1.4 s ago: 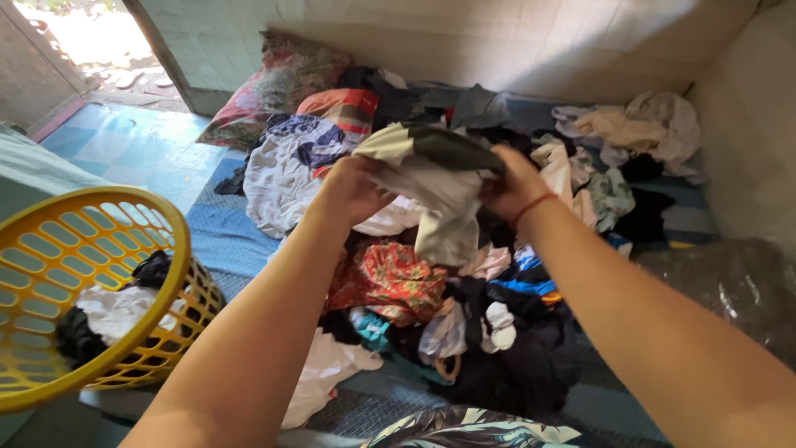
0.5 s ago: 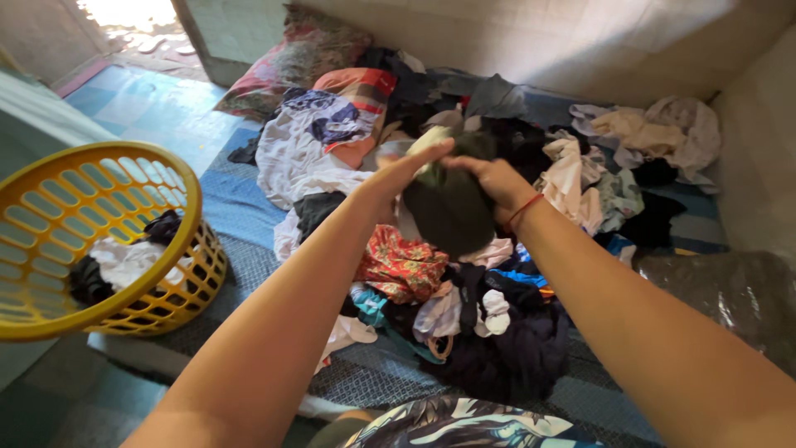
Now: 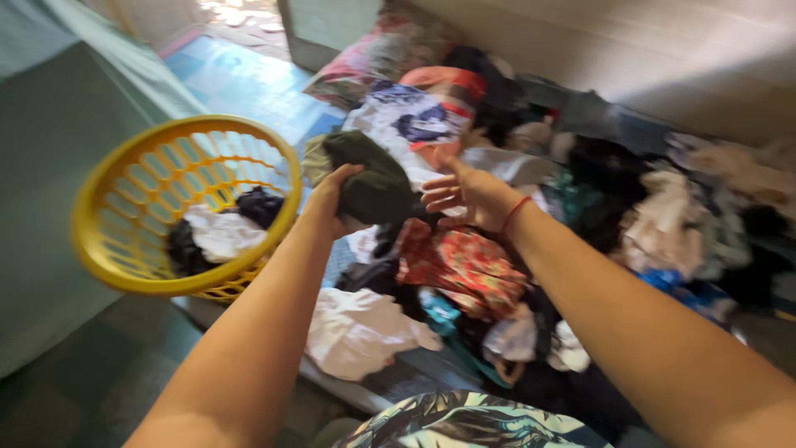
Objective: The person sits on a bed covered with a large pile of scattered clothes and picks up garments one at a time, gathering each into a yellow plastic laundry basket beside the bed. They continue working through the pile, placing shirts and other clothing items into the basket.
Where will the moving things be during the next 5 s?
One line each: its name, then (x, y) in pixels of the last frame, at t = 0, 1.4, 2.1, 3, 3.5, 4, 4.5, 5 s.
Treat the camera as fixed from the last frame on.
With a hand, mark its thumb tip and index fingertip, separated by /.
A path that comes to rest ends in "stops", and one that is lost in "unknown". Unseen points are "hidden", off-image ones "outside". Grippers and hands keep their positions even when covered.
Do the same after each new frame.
dark green and gray garment: (363, 178) (243, 224) hidden hidden hidden hidden hidden hidden
blue and white jersey: (678, 290) (678, 290) (678, 290) (678, 290) (678, 290) (678, 290) (640, 320) (674, 303)
left hand: (359, 165)/(372, 171) (546, 190)/(529, 165) (677, 244)/(660, 215) (759, 291)/(741, 263) (738, 323)/(724, 298) (730, 329)/(718, 306) (687, 338)/(675, 319) (694, 321)/(673, 290)
right hand: (441, 152)/(424, 190) (608, 240)/(594, 243) (734, 291)/(722, 294) (735, 342)/(735, 329) (703, 369)/(683, 351) (677, 369)/(670, 339) (652, 370)/(639, 349) (661, 277)/(647, 272)

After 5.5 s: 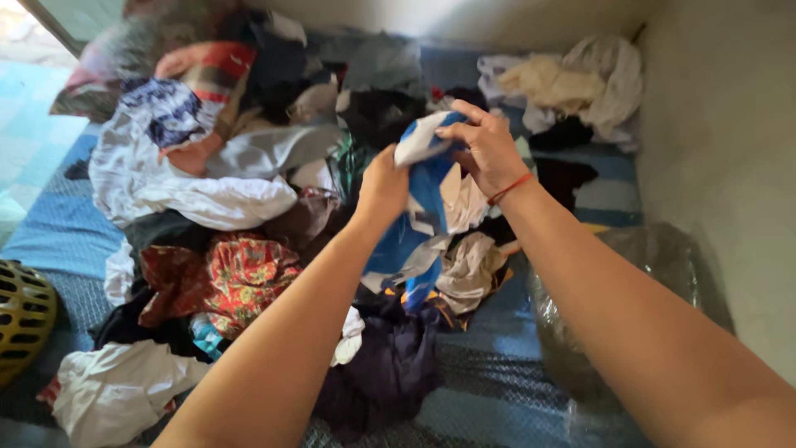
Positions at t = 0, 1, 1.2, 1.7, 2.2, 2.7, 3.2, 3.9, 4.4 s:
blue and white jersey: (417, 205) (415, 201) (413, 204) (436, 171) (413, 226) (441, 194) (481, 192) (444, 196) (430, 188)
left hand: (403, 161)/(405, 153) (442, 103)/(425, 90) (415, 70)/(405, 66) (367, 121)/(357, 122) (475, 148)/(447, 91) (371, 91)/(378, 82) (467, 169)/(463, 170) (449, 62)/(454, 90) (410, 31)/(407, 49)
right hand: (444, 130)/(440, 115) (461, 68)/(437, 99) (466, 73)/(448, 94) (590, 21)/(568, 45) (471, 138)/(453, 131) (469, 161)/(486, 163) (498, 42)/(475, 64) (490, 135)/(482, 119) (510, 74)/(489, 87)

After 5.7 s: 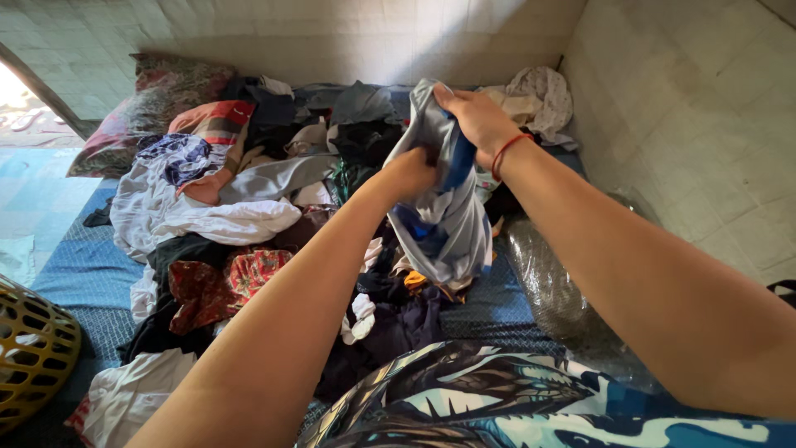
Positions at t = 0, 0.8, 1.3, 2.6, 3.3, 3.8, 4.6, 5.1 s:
blue and white jersey: (442, 205) (438, 184) (432, 164) (406, 196) (404, 185) (413, 155) (422, 177) (396, 158)
left hand: (440, 167)/(437, 156) (365, 71)/(364, 72) (410, 141)/(421, 137) (420, 91)/(432, 100) (354, 118)/(348, 135) (372, 143)/(380, 135) (343, 142)/(345, 158) (350, 118)/(372, 120)
right hand: (441, 88)/(427, 102) (454, 96)/(444, 113) (461, 32)/(443, 67) (440, 103)/(437, 112) (474, 63)/(460, 61) (481, 38)/(467, 43) (445, 115)/(434, 114) (414, 107)/(403, 118)

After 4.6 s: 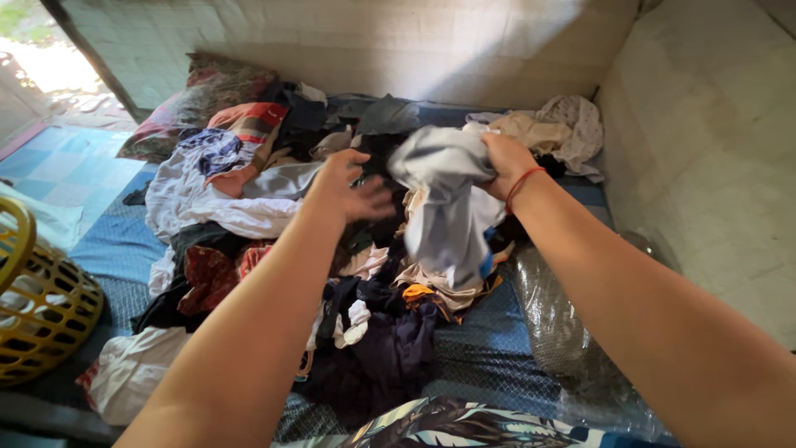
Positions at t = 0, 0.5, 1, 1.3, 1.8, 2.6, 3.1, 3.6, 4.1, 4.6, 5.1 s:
blue and white jersey: (444, 197) (419, 175) (382, 158) (316, 142) (248, 180) (137, 176) outside (14, 292) stops
left hand: (368, 153)/(370, 169) (378, 131)/(401, 134) (343, 107)/(360, 126) (247, 129)/(294, 158) (212, 140)/(222, 134) (100, 178)/(121, 185) outside (124, 156)/(139, 159) (271, 163)/(283, 166) (344, 180)/(355, 186) (367, 189)/(379, 195)
right hand: (475, 137)/(463, 135) (443, 126)/(430, 136) (393, 123)/(368, 130) (299, 125)/(295, 124) (208, 165)/(211, 165) (162, 140)/(198, 163) (50, 153)/(89, 172) (170, 156)/(184, 170) (315, 170)/(319, 179) (382, 182)/(380, 190) (398, 191)/(396, 199)

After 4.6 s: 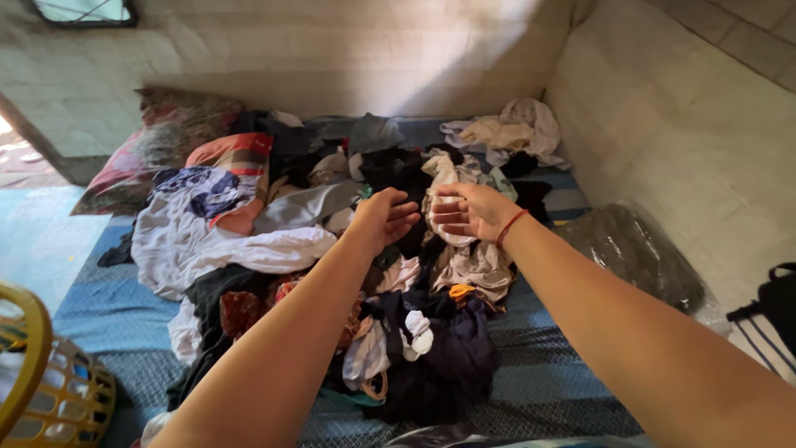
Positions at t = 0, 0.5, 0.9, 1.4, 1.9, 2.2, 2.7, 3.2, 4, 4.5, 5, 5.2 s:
cream shirt: (442, 187) (442, 187) (442, 187) (442, 187) (442, 187) (442, 187) (442, 187) (442, 187) (446, 203) (450, 200) (421, 231) (385, 229)
left hand: (399, 194)/(403, 198) (419, 199)/(426, 203) (444, 189)/(448, 194) (452, 213)/(430, 192) (435, 227)/(416, 202) (430, 222)/(412, 200) (445, 229)/(432, 215) (432, 236)/(416, 218) (417, 244)/(391, 207) (419, 256)/(394, 219) (374, 233)/(371, 231) (342, 206)/(341, 207)
right hand: (442, 189)/(437, 197) (457, 195)/(450, 203) (483, 176)/(478, 188) (492, 172)/(483, 167) (460, 188)/(457, 179) (465, 193)/(463, 183) (460, 225)/(458, 201) (446, 244)/(440, 215) (444, 248)/(432, 231) (427, 237)/(421, 233) (384, 200)/(362, 196) (396, 244)/(359, 221)

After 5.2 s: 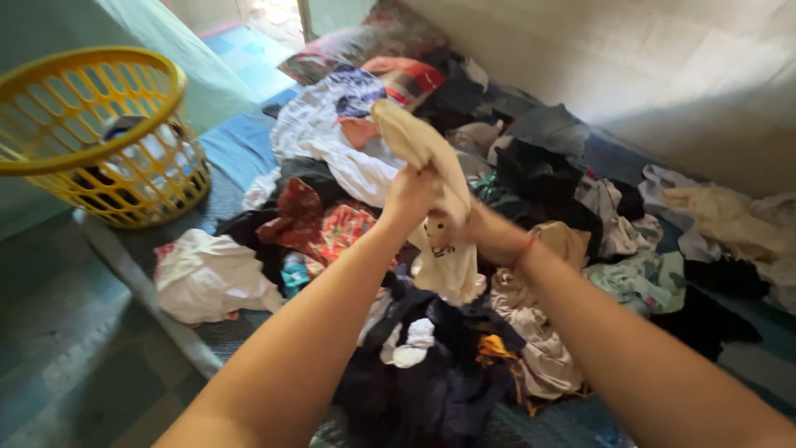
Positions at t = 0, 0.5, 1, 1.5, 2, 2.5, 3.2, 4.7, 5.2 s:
cream shirt: (438, 205) (391, 222) (445, 239) (590, 285) (529, 245) (483, 269) (540, 247) (487, 314) (568, 263)
left hand: (436, 165)/(439, 168) (400, 208)/(388, 202) (428, 124)/(427, 144) (595, 201)/(595, 158) (520, 79)/(532, 93) (476, 157)/(465, 142) (491, 97)/(486, 101) (503, 108)/(520, 100) (543, 232)/(540, 209)
right hand: (446, 234)/(432, 185) (437, 134)/(419, 138) (497, 159)/(472, 167) (572, 145)/(547, 146) (622, 147)/(608, 143) (622, 115)/(591, 107) (558, 198)/(567, 192) (564, 213)/(551, 219) (598, 129)/(565, 136)

